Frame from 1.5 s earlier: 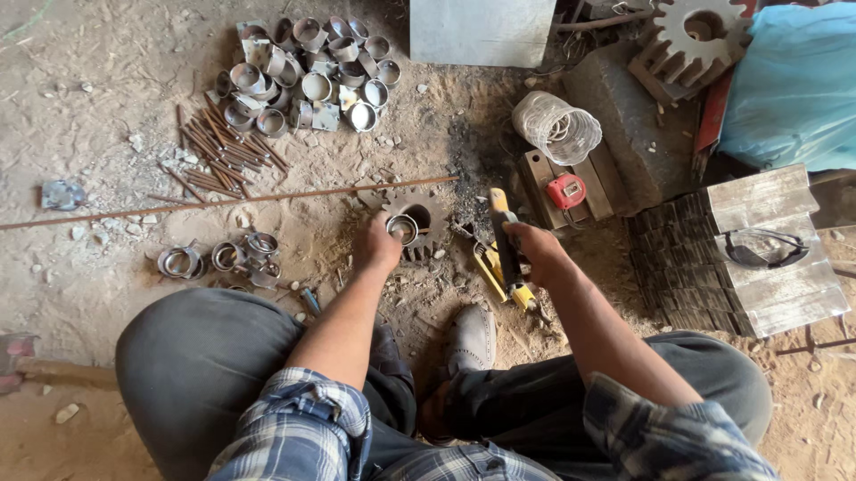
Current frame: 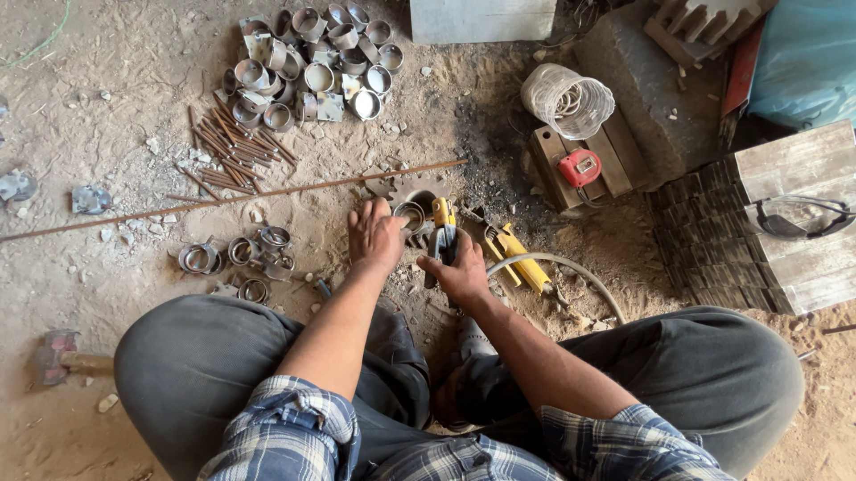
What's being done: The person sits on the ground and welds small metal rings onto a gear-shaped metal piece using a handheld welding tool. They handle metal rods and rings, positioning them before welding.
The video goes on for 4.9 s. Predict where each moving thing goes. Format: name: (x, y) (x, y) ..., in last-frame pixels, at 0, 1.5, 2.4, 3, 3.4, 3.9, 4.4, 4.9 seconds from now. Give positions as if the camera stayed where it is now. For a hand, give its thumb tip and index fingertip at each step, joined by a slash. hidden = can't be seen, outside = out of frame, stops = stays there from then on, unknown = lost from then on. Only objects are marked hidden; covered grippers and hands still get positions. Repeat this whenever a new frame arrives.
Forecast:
left hand: (402, 237)/(404, 226) (407, 222)/(395, 209) (396, 234)/(399, 227) (407, 236)/(405, 226) (407, 237)/(405, 225) (409, 230)/(397, 222) (403, 228)/(395, 223) (403, 237)/(404, 222)
right hand: (418, 263)/(461, 229) (429, 263)/(456, 223) (421, 267)/(453, 233) (430, 255)/(468, 221) (424, 265)/(465, 222) (421, 270)/(434, 231) (427, 262)/(452, 226) (426, 264)/(463, 227)

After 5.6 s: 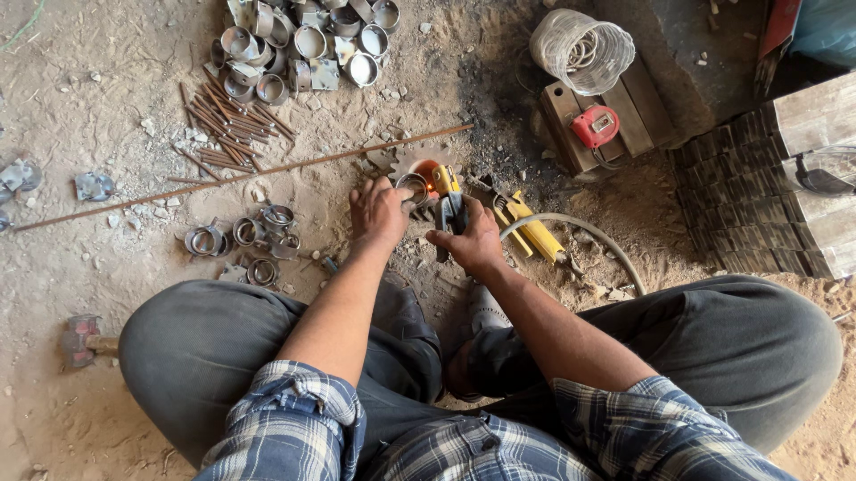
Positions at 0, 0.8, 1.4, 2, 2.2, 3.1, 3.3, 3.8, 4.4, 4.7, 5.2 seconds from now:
yellow and black electrode holder: (449, 206) (474, 187) (475, 181) (475, 181) (475, 182) (472, 196) (468, 199) (461, 201) (462, 199) (462, 199) (458, 207)
left hand: (412, 211)/(409, 196) (410, 206)/(408, 192) (405, 207)/(404, 205) (415, 201)/(412, 196) (396, 197)/(399, 199) (413, 206)/(412, 206) (419, 208)/(418, 198) (417, 206)/(419, 207) (419, 230)/(415, 226) (419, 214)/(420, 216) (424, 220)/(416, 228)
right hand: (428, 239)/(465, 199) (466, 200)/(471, 174) (481, 190)/(473, 181) (479, 191)/(471, 175) (478, 190)/(470, 175) (458, 208)/(465, 193) (454, 217)/(474, 199) (443, 226)/(476, 202) (441, 226)/(456, 207) (443, 222)/(476, 201) (436, 229)/(464, 207)

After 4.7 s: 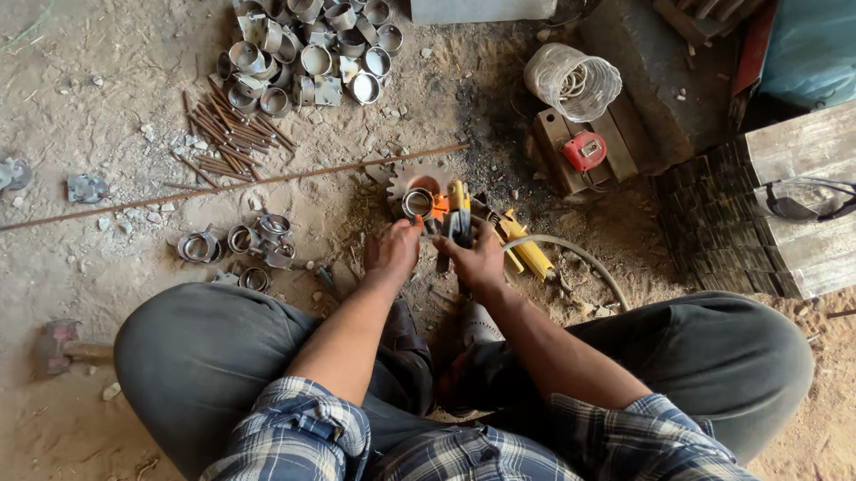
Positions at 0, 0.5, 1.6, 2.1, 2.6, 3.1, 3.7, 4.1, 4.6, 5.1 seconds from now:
yellow and black electrode holder: (457, 219) (453, 227) (456, 222) (455, 223) (454, 225) (473, 217) (495, 208) (491, 215) (491, 211) (515, 186)
left hand: (414, 232)/(415, 234) (418, 238)/(410, 246) (419, 231)/(413, 241) (413, 233)/(412, 242) (412, 235)/(410, 240) (410, 237)/(411, 234) (417, 230)/(425, 223) (418, 224)/(422, 227) (413, 227)/(419, 233) (424, 218)/(424, 216)
right hand: (438, 241)/(471, 222) (431, 248)/(459, 227) (440, 243)/(470, 224) (437, 244)/(467, 223) (435, 247)/(466, 224) (444, 250)/(451, 230) (484, 210)/(494, 198) (491, 216)/(489, 216) (496, 221)/(477, 217) (508, 204)/(525, 180)

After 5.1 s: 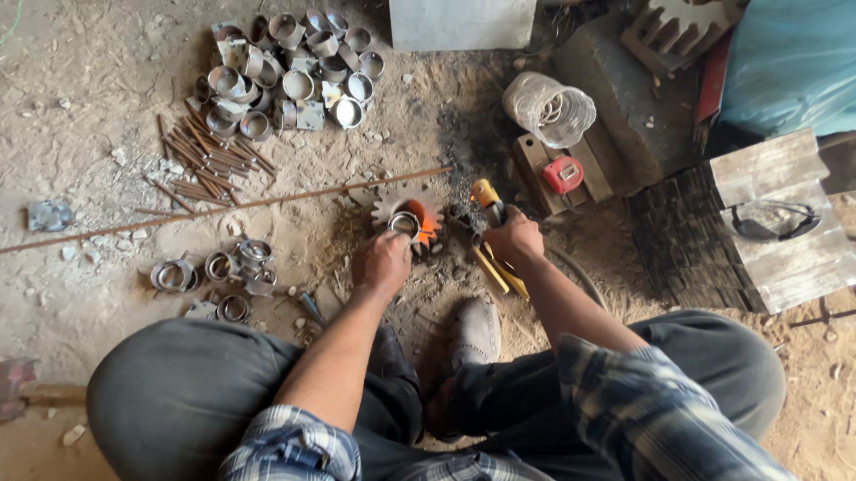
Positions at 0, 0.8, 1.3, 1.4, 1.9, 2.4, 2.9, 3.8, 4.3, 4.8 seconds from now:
metal ring assembly with plate and pin: (404, 226) (416, 188) (393, 167) (381, 167) (375, 182) (395, 193) (435, 222) (228, 248) (210, 251) (230, 238)
yellow and black electrode holder: (495, 214) (537, 240) stops
left hand: (406, 247)/(406, 244) (400, 211)/(406, 206) (341, 244)/(339, 248) (320, 243)/(324, 240) (292, 239)/(311, 229) (328, 250)/(343, 248) (369, 285)/(384, 277) (190, 253)/(190, 246) (170, 264)/(161, 249) (154, 214)/(163, 210)
right hand: (488, 232)/(504, 208) (492, 194)/(529, 168) (570, 179)/(579, 139) (569, 190)/(571, 154) (553, 201)/(562, 169) (554, 207)/(561, 172) (556, 212)/(562, 176) (542, 239)/(541, 197) stops

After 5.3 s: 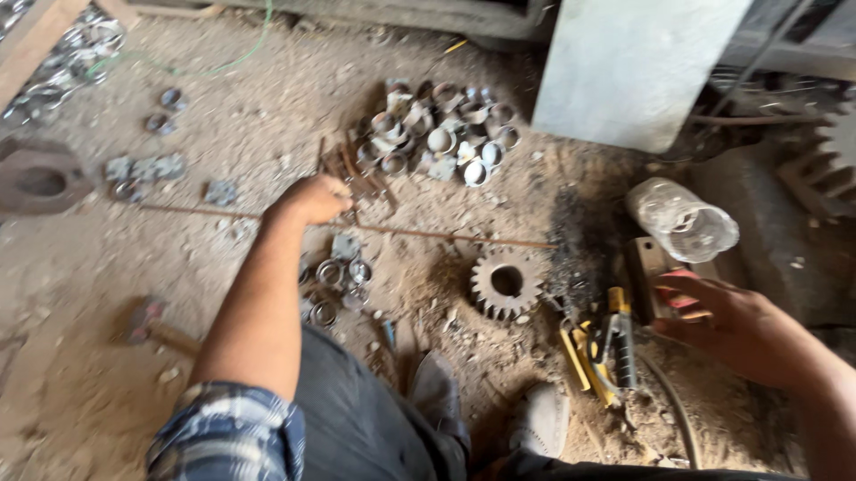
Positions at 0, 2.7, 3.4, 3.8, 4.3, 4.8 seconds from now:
left hand: (348, 205)/(345, 196) (369, 217)/(374, 197) (367, 212)/(373, 189) (376, 214)/(382, 191) (378, 209)/(381, 188) (383, 216)/(380, 210)
right hand: (655, 326)/(656, 278) outside (854, 268)/outside outside (837, 272)/(836, 272) (836, 303)/(840, 305)

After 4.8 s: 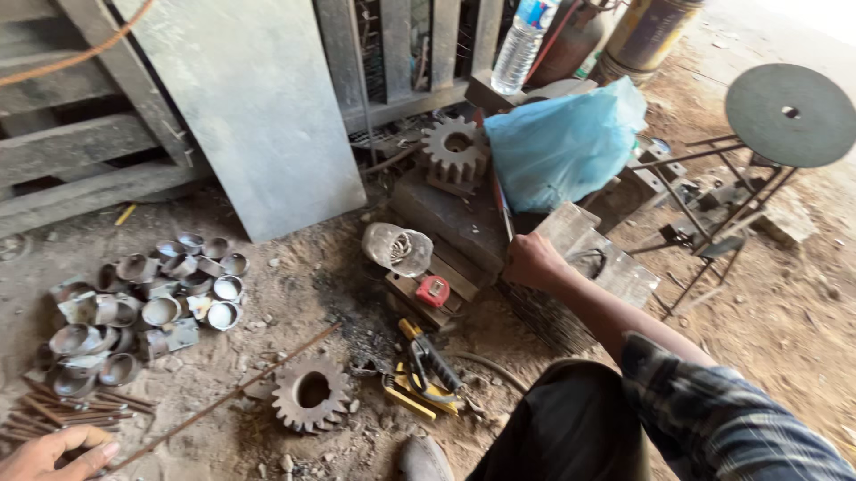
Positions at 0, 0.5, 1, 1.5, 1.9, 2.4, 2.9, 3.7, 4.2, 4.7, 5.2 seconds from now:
yellow and black electrode holder: (427, 354) (427, 354) (427, 354) (427, 354) (427, 354) (427, 354) (420, 373) (392, 349) (371, 382) (372, 388) (377, 382)
long white welding electrode: (508, 220) (389, 288) (156, 436) (128, 452) (119, 458) (59, 477) (81, 448) (89, 441) (86, 441) (82, 446) (84, 448)
left hand: (130, 441)/(124, 433) (273, 441)/(270, 404) (215, 422)/(217, 418) (178, 432)/(172, 418) (172, 436)/(167, 419) (154, 434)/(147, 421) (159, 409)/(149, 402) (159, 401)/(152, 394) (150, 402)/(139, 394) (173, 401)/(164, 391) (195, 398)/(186, 384)
right hand: (508, 269)/(511, 269) (476, 359)/(472, 360) (356, 452)/(342, 429) (385, 352)/(367, 353) (398, 329)/(385, 330) (411, 297)/(399, 296) (405, 388)/(422, 360) (390, 367)/(393, 371) (375, 404)/(347, 413) (376, 399)/(353, 421) (368, 399)/(363, 412)

